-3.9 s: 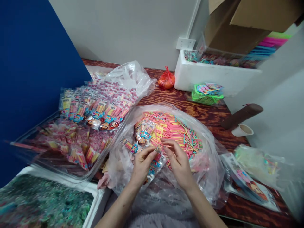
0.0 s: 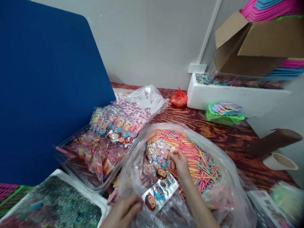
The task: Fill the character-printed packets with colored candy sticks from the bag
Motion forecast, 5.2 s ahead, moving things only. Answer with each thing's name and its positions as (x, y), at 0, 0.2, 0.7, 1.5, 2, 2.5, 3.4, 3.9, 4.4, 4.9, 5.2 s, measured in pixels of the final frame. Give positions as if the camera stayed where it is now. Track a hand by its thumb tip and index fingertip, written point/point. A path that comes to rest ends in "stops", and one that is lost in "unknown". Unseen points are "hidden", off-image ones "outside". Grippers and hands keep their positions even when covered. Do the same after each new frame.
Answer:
character-printed packet: (162, 162) (167, 165) (160, 159) (161, 150) (158, 153) stops
stack of filled candy packets: (155, 154) (159, 156) (158, 155) (160, 149) (156, 154) stops
character-printed packet: (160, 193) (160, 193) (160, 193) (160, 193) (167, 189) (166, 194) (172, 188) (169, 188) (166, 188) stops
left hand: (143, 191)/(146, 193) (149, 158)/(151, 156) (151, 151)/(149, 144) (161, 153)/(162, 145) (164, 185)/(163, 179) (161, 179)/(166, 176) (171, 180)/(170, 187) (165, 177)/(166, 184) (161, 175)/(162, 183) (160, 174)/(159, 179) (163, 176)/(163, 179)
right hand: (170, 152)/(173, 155) (173, 155)/(175, 159) (165, 155)/(168, 159) (169, 159)/(168, 154) (184, 170)/(181, 168) (179, 180)/(178, 167) (180, 179)/(180, 187) (193, 161)/(189, 159) (193, 163)/(189, 161) (196, 159)/(192, 159) (196, 157)/(192, 158)

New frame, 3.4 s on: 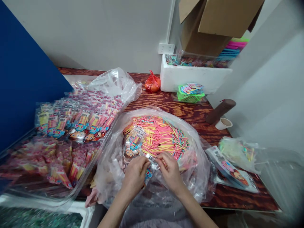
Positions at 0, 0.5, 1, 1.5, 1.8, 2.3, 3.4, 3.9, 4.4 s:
character-printed packet: (149, 170) (147, 170) (145, 171) (144, 171) (144, 172) (143, 173) (140, 173) (145, 171) (145, 171)
bunch of colored candy sticks: hidden hidden hidden (168, 138) (170, 136) (170, 139) hidden (164, 161) (163, 160)
left hand: (150, 162)/(149, 168) (144, 161)/(146, 166) (140, 161)/(142, 167) (139, 160)/(139, 164) (142, 161)/(143, 163) (135, 158)/(135, 160) (164, 176)/(172, 175) (140, 160)/(141, 159) (143, 161)/(146, 161)
right hand: (156, 159)/(157, 165) (168, 140)/(165, 139) (168, 141)/(166, 141) (170, 137)/(167, 139) (170, 136)/(167, 137) (169, 138)/(171, 142) (165, 157)/(160, 157) (164, 160)/(159, 159) (163, 160)/(159, 160)

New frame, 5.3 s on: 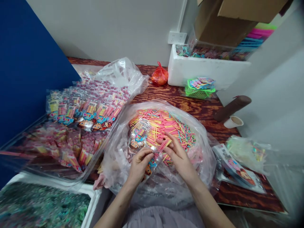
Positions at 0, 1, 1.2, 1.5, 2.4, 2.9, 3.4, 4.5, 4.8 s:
character-printed packet: (152, 163) (150, 163) (150, 163) (150, 164) (141, 133) (140, 132) (140, 131) (139, 136) (139, 136)
bunch of colored candy sticks: hidden hidden hidden hidden hidden hidden (173, 130) (168, 148) (169, 148)
left hand: (153, 154)/(154, 154) (153, 158)/(154, 157) (153, 158)/(154, 157) (154, 160)/(155, 158) (140, 136)/(140, 129) (138, 136)/(137, 128) (142, 138)/(139, 127) (147, 157)/(147, 160) (145, 157)/(148, 157)
right hand: (165, 146)/(165, 136) (169, 134)/(164, 129) (168, 135)/(169, 129) (163, 142)/(164, 140) (171, 126)/(167, 126) (172, 123)/(169, 124) (170, 131)/(167, 132) (168, 148)/(163, 148) (168, 148)/(164, 149)

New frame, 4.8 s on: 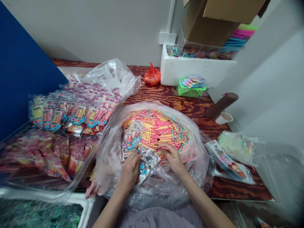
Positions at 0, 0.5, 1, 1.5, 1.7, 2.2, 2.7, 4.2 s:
character-printed packet: (146, 163) (144, 163) (146, 161) (146, 162) (146, 162) (145, 162) (147, 162) (140, 166)
bunch of colored candy sticks: (162, 149) (162, 150) (162, 150) (163, 151) (164, 152) (164, 152) (171, 144) (144, 157)
left hand: (139, 159)/(142, 159) (139, 151)/(138, 153) (142, 152)/(141, 156) (145, 153)/(141, 159) (141, 151)/(138, 156) (138, 151)/(136, 153) (143, 155)/(144, 159) (143, 157)/(144, 152)
right hand: (161, 149)/(157, 150) (161, 149)/(157, 151) (161, 151)/(157, 152) (162, 152)/(158, 152) (162, 152)/(158, 153) (163, 153)/(158, 152) (171, 143)/(170, 146) (148, 155)/(143, 156)

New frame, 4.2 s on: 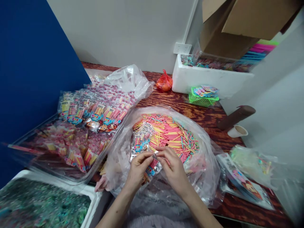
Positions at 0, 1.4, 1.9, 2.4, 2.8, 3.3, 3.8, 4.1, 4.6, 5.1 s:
character-printed packet: (152, 166) (143, 134) (143, 136) (141, 142) stops
character-printed packet: hidden (151, 169) (151, 169) (151, 169) (151, 169) (160, 167) (157, 169) (156, 167) stops
bunch of colored candy sticks: hidden hidden (184, 129) (174, 155) (173, 156) (173, 158) (173, 159) (172, 159) (172, 158) (175, 150)
left hand: (153, 158)/(155, 154) (141, 141)/(141, 136) (141, 140)/(140, 133) (173, 162)/(175, 145) (178, 169)/(178, 150) (154, 162)/(154, 154) (149, 158)/(152, 157) (145, 149)/(144, 153) (148, 152)/(146, 155) (149, 155)/(150, 157)
right hand: (159, 157)/(155, 158) (178, 130)/(174, 131) (180, 130)/(178, 132) (171, 154)/(167, 151) (168, 156)/(164, 154) (172, 158)/(168, 159) (172, 158)/(169, 158) (171, 158)/(168, 158) (172, 156)/(169, 157) (173, 132)/(170, 133)

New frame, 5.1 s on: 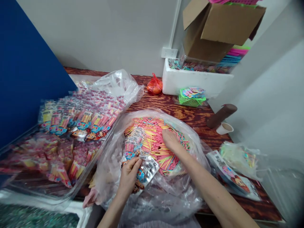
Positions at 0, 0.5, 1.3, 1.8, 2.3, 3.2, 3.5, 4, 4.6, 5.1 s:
bunch of colored candy sticks: (166, 153) (168, 144) (161, 158) (158, 160) (159, 163) (165, 156) (162, 145) (162, 154) (163, 143) (150, 153)
left hand: (141, 160)/(142, 163) (142, 162)/(143, 165) (141, 163)/(144, 166) (139, 163)/(141, 165) (137, 162)/(140, 162) (146, 162)/(149, 165) (146, 163)/(148, 168) (144, 163)/(146, 164) (148, 164)/(150, 169) (144, 162)/(147, 161)
right hand: (165, 135)/(162, 136) (166, 138)/(165, 141) (160, 157)/(155, 159) (156, 160)/(152, 162) (157, 163)/(153, 165) (163, 154)/(160, 156) (161, 146)/(157, 146) (159, 155)/(153, 155) (164, 140)/(159, 142) (147, 156)/(147, 147)

